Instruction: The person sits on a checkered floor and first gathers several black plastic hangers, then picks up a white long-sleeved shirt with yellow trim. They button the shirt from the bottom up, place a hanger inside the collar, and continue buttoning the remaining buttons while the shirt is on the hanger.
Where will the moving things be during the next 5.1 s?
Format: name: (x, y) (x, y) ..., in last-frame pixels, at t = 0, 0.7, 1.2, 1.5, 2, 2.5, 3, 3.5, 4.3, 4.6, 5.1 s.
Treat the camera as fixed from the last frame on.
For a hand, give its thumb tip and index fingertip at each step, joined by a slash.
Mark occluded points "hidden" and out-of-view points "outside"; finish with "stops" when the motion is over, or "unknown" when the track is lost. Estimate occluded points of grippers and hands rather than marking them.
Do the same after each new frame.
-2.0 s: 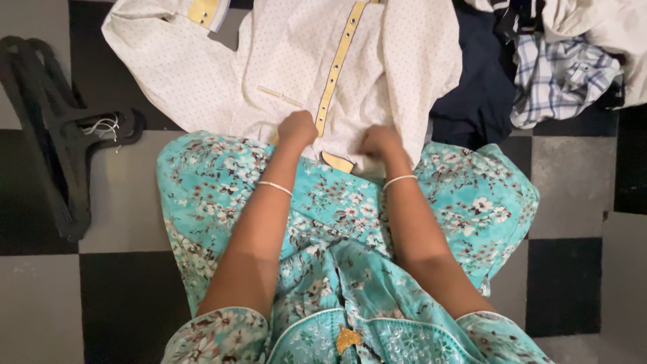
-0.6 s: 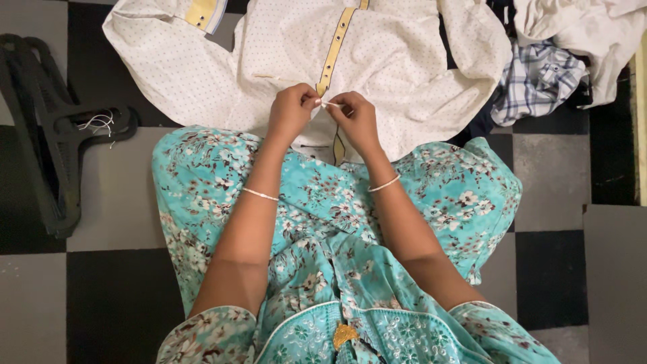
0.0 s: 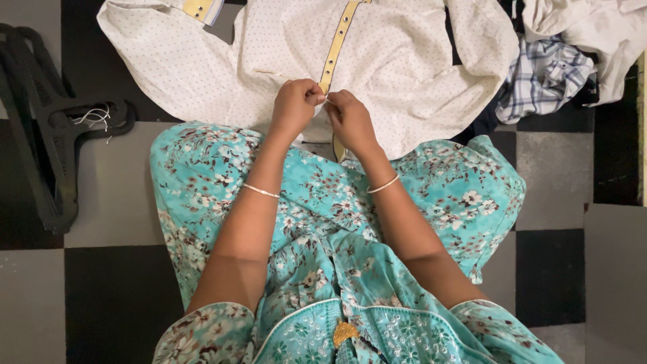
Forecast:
white long-sleeved shirt with yellow trim: (334, 61) (352, 62) (330, 58) (344, 60) (342, 58) (343, 62) (348, 63) (346, 60) (345, 70) (344, 78) (342, 80)
left hand: (320, 95)/(319, 96) (313, 84)/(314, 83) (400, 183)/(392, 166) (400, 185)/(382, 176) (327, 98)/(321, 96) (328, 96)/(323, 97) (326, 97)/(325, 100) (319, 97)/(316, 97) (316, 138)/(312, 137) (318, 143)/(313, 143) (334, 126)/(332, 122)
right hand: (329, 108)/(328, 100) (335, 98)/(337, 91) (329, 76)/(331, 67) (336, 83)/(335, 80) (328, 107)/(330, 99) (332, 111)/(334, 101) (334, 106)/(337, 101) (359, 93)/(362, 92) (340, 131)/(346, 101) (341, 132)/(344, 117) (344, 128)/(346, 116)

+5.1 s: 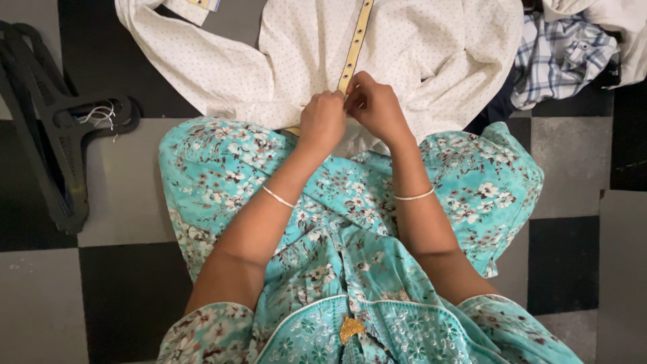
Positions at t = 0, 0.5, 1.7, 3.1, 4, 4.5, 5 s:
white long-sleeved shirt with yellow trim: (350, 56) (352, 53) (354, 51) (347, 55) (354, 44) stops
left hand: (341, 106)/(339, 102) (346, 103)/(342, 102) (346, 94)/(345, 94) (315, 71)/(310, 76) (355, 90)/(340, 85) (349, 94)/(347, 88) (344, 91)/(341, 91)
right hand: (352, 108)/(354, 95) (353, 111)/(354, 96) (351, 101)/(351, 90) (355, 134)/(352, 130) (354, 89)/(354, 81) (356, 103)/(356, 97) (352, 104)/(351, 99)

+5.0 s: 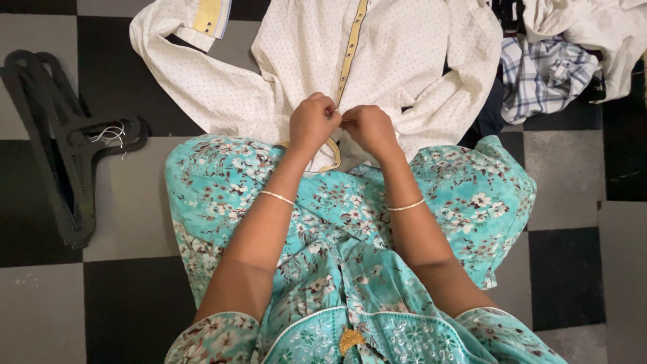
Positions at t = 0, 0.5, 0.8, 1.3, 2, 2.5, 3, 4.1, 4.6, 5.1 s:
left hand: (335, 112)/(332, 112) (330, 102)/(326, 102) (332, 107)/(331, 106) (333, 110)/(330, 107) (318, 104)/(316, 102) (312, 88)/(305, 89) (327, 116)/(321, 119) (321, 113)/(316, 110) (324, 109)/(317, 110) (326, 107)/(319, 108)
right hand: (343, 124)/(342, 119) (336, 110)/(338, 96) (341, 110)/(341, 105) (345, 111)/(340, 106) (355, 96)/(353, 92) (370, 115)/(363, 111) (346, 100)/(347, 91) (333, 118)/(329, 114) (332, 118)/(332, 114) (332, 112)/(332, 111)

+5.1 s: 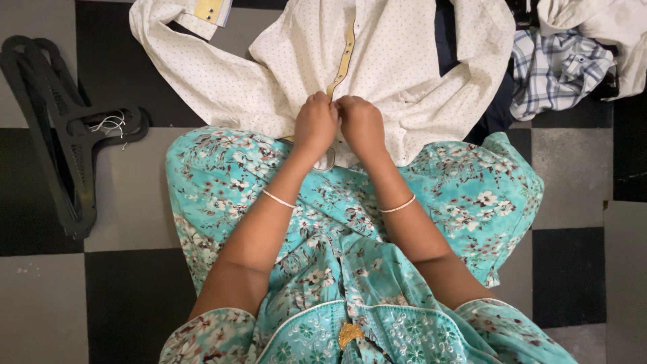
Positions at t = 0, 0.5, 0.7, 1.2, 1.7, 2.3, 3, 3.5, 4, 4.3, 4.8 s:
left hand: (333, 103)/(326, 104) (333, 105)/(329, 103) (332, 105)/(331, 104) (301, 77)/(300, 80) (329, 100)/(331, 104) (342, 99)/(334, 102) (332, 111)/(325, 114) (329, 106)/(321, 113) (331, 100)/(330, 107) (334, 98)/(334, 101) (335, 97)/(332, 100)
right hand: (339, 108)/(339, 107) (343, 102)/(344, 100) (355, 93)/(355, 91) (388, 92)/(385, 88) (347, 105)/(353, 83) (349, 105)/(345, 96) (338, 115)/(338, 113) (336, 120)/(336, 110) (337, 108)/(338, 100) (341, 106)/(342, 99) (341, 102)/(345, 103)

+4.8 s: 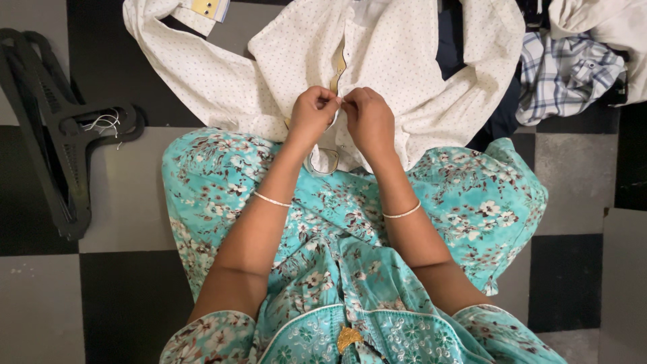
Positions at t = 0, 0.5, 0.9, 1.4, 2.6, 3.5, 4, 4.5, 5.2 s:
left hand: (339, 98)/(336, 100) (337, 97)/(332, 97) (334, 99)/(327, 96) (342, 103)/(333, 96) (329, 87)/(325, 83) (345, 92)/(343, 93) (332, 102)/(324, 92) (346, 98)/(339, 105) (334, 108)/(329, 113)
right hand: (346, 103)/(349, 104) (342, 104)/(344, 96) (343, 106)/(345, 101) (346, 105)/(344, 100) (367, 114)/(377, 97) (344, 116)/(348, 96) (359, 100)/(365, 79) (355, 103)/(352, 93) (345, 112)/(342, 113)

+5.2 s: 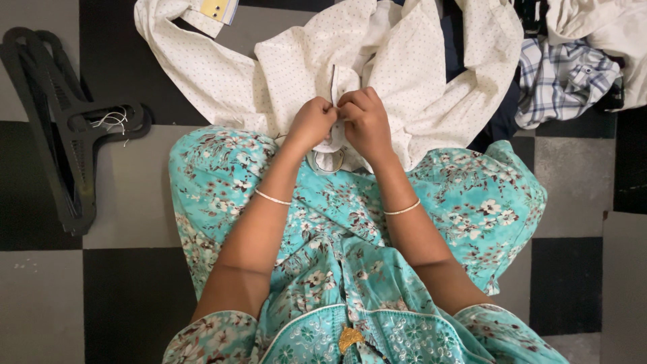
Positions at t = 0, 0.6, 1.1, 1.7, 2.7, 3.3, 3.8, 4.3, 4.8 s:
white long-sleeved shirt with yellow trim: (349, 79) (347, 78) (348, 79) (348, 78) (348, 77) (362, 67) (374, 60) (371, 69) (362, 63)
left hand: (335, 110)/(331, 115) (330, 103)/(323, 104) (335, 107)/(328, 106) (335, 105)/(330, 104) (335, 98)/(329, 96) unknown
right hand: (346, 114)/(343, 115) (335, 117)/(339, 107) (341, 113)/(344, 110) (343, 111)/(344, 107) (346, 104)/(349, 102) outside/(443, 0) (445, 24)/(440, 16) (429, 104)/(440, 93) (481, 75)/(486, 67)

